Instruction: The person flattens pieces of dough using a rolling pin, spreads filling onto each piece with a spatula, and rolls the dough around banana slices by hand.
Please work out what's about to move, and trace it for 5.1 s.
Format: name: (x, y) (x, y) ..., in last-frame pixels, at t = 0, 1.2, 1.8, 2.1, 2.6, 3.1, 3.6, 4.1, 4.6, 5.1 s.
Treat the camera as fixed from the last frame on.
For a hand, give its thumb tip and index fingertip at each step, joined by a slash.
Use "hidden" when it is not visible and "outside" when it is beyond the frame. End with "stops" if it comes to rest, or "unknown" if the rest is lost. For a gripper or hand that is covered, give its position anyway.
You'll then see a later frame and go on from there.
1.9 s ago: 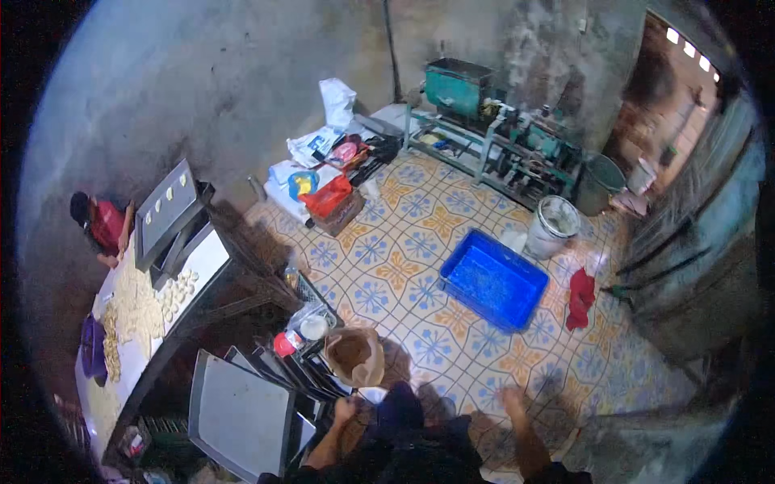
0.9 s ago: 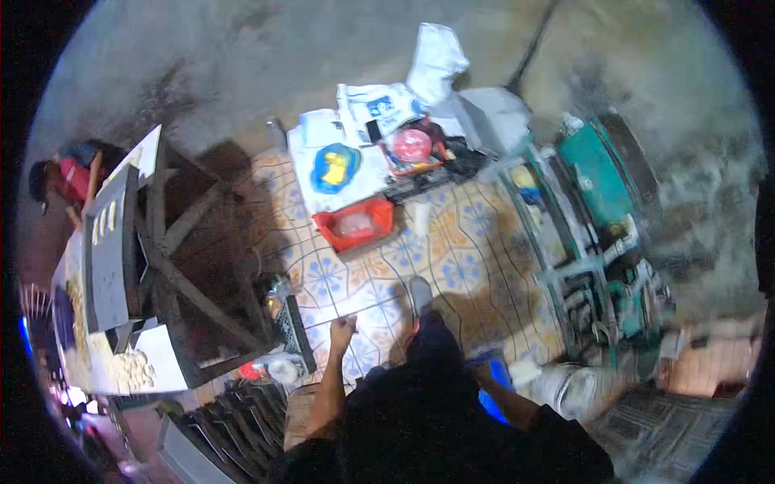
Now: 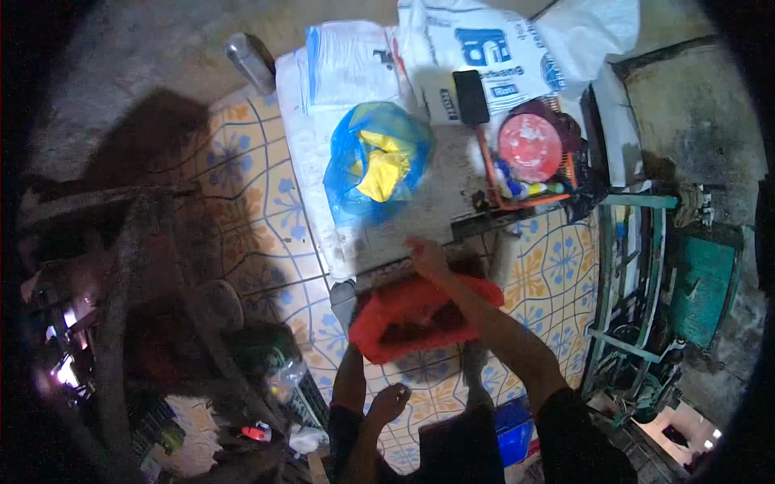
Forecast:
small yellow lump of margarine: hidden (408, 213) (441, 366) (412, 425) (386, 471) outside outside outside outside outside
left hand: (410, 390)/(406, 388) (423, 367)/(421, 358) (395, 434)/(390, 421) outside outside outside outside outside (178, 481)/(181, 480) (157, 450)/(162, 450)
right hand: (410, 248)/(407, 240) (409, 220)/(407, 217) (452, 355)/(452, 358) (463, 410)/(468, 409) (385, 465)/(387, 463) outside outside outside outside outside

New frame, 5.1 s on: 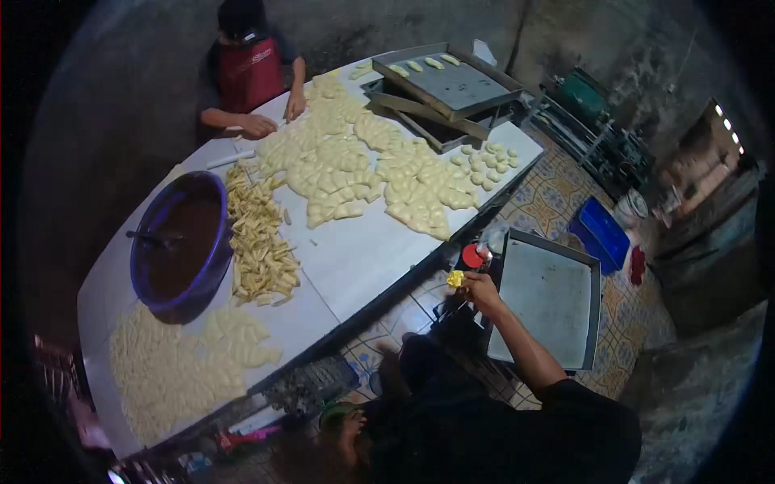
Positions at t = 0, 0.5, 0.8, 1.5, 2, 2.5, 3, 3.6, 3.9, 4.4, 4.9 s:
small yellow lump of margarine: (455, 280) (457, 222) (458, 224) (460, 216) stops
red spatula: hidden hidden hidden hidden hidden (240, 439) (240, 439) (241, 446) (238, 406) (338, 255) (357, 220)
left hand: (358, 408)/(364, 410) (403, 290)/(400, 285) (390, 292)/(391, 286) (301, 326)/(303, 321) (310, 334)/(308, 331) (380, 393)/(377, 395) (282, 430)/(282, 431) (250, 436)/(255, 439) (267, 399)/(271, 398) (319, 322)/(313, 314) (313, 321)/(311, 320)
right hand: (460, 276)/(453, 274) (458, 229)/(458, 221) (459, 249)/(455, 228) (363, 277)/(353, 255) (353, 295)/(336, 278) (350, 275)/(333, 264) (361, 274)/(345, 265) (368, 272)/(357, 257) (345, 278)/(349, 267) (357, 262)/(360, 259) (347, 246)/(349, 244)

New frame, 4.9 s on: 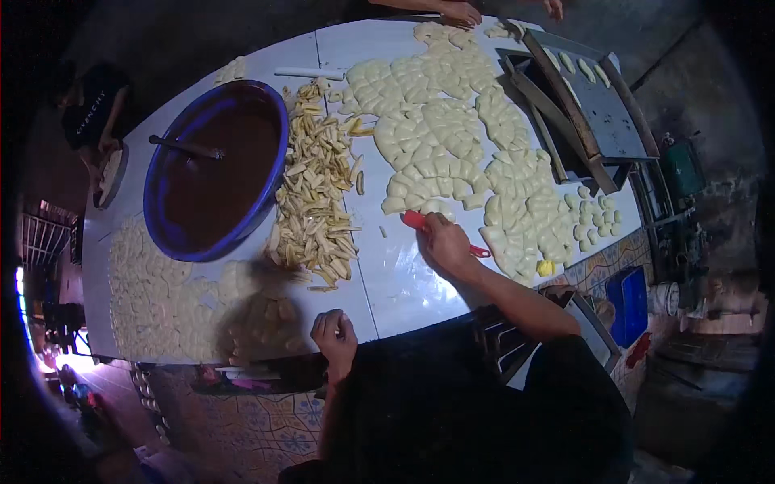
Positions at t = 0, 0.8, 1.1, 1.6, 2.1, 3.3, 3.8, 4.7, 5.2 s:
red spatula: (443, 235) (417, 298) (416, 294) (469, 286) (440, 245) (406, 334) (396, 306) (413, 306) (465, 265)
white rolling pin: hidden hidden hidden (263, 377) (268, 375) (310, 338) (292, 339) (327, 327) (317, 366)
left hand: (343, 314)/(341, 312) (257, 378)/(260, 381) (243, 375)/(248, 364) (232, 355)/(237, 350) (256, 356)/(251, 354) (308, 311)/(307, 301) (293, 325)/(287, 310) (325, 311)/(314, 309) (290, 343)/(311, 347)
right hand: (413, 242)/(416, 239) (416, 268)/(417, 266) (406, 284)/(409, 283) (466, 266)/(470, 268) (422, 230)/(425, 230) (393, 341)/(385, 328) (393, 306)/(386, 297) (402, 310)/(395, 301) (454, 260)/(452, 254)

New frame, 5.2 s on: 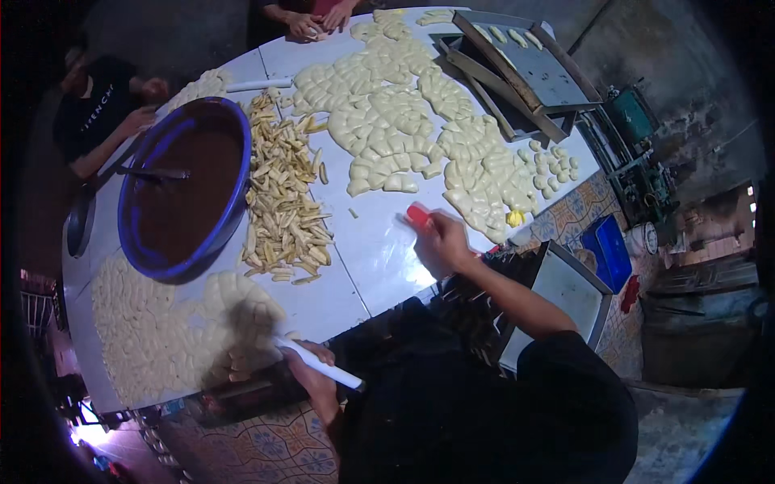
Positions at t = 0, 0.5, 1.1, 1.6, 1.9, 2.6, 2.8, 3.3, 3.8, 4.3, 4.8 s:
red spatula: (438, 231) (443, 211) (429, 305) (399, 295) (466, 177) stops
white rolling pin: (318, 362) (296, 344) (307, 304) (290, 310) (276, 304) (281, 336) (272, 324) (269, 313) (277, 309) (286, 301) (277, 310)
left hand: (286, 343)/(308, 343) (287, 342)/(297, 333) (283, 302)/(299, 293) (285, 304)/(289, 299) (303, 290)/(286, 280) (292, 312)/(272, 299) (294, 304)/(274, 291) (301, 295)/(282, 282) (309, 297)/(289, 285) (314, 299)/(295, 282) (324, 287)/(312, 273)
right hand: (427, 229)/(424, 224) (420, 213)/(417, 212) (414, 304)/(410, 299) (389, 288)/(383, 280) (455, 162)/(454, 148) (437, 242)/(427, 235) (507, 237)/(513, 217) (503, 242)/(516, 226) (387, 256)/(389, 226) (369, 291)/(356, 265) (505, 240)/(517, 222)

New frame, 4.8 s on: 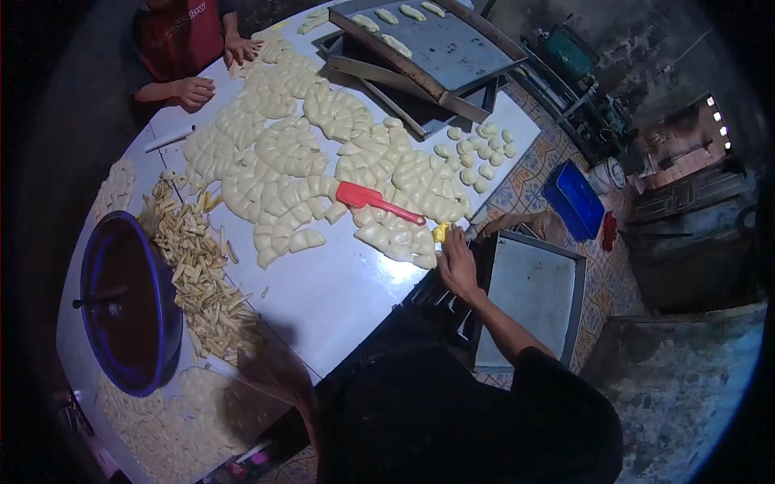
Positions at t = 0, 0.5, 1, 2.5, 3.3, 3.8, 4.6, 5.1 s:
piece of dough: (306, 240) (306, 240) (306, 240) (306, 240) (306, 240) (298, 243) (326, 301) (298, 315)
left hand: (276, 354)/(261, 345) (286, 361)/(278, 352) (275, 377)/(269, 373) (266, 347)/(262, 347) (336, 413)/(328, 405) (326, 413)/(323, 409) (301, 303)/(315, 294) (282, 315)/(280, 308)
right hand: (442, 251)/(451, 227) (391, 302)/(386, 282) (320, 310)/(307, 278) (329, 349)/(305, 332) (329, 327)/(310, 304) (315, 244)/(303, 222) (336, 287)/(320, 279) (319, 312)/(309, 302)

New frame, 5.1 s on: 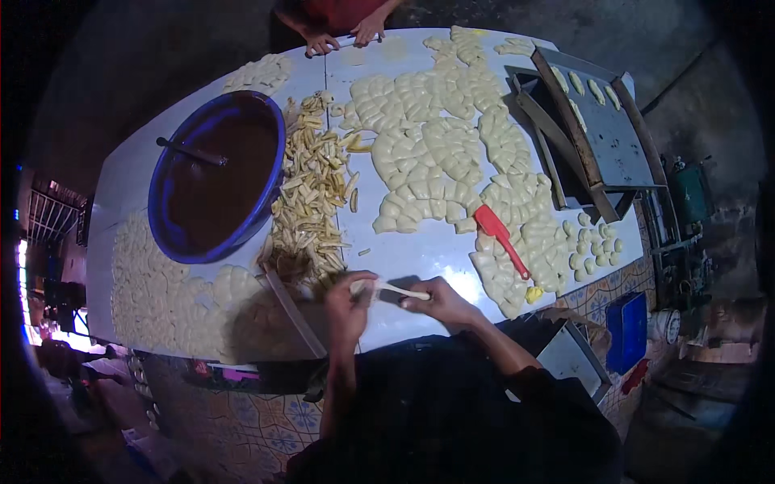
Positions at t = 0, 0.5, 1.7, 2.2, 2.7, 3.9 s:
piece of dough: (390, 289) (401, 281) (365, 294) (408, 291) (398, 295) hidden
left hand: (371, 280)/(372, 273) (390, 281)/(380, 259) (358, 291)/(366, 281) (397, 291)/(389, 277) (397, 296)/(392, 280) (439, 330)/(414, 284)
right hand: (408, 298)/(402, 284) (409, 280)/(404, 262) (440, 262)/(438, 256) (414, 286)/(412, 280) (411, 300)/(403, 277) (429, 306)/(422, 281)

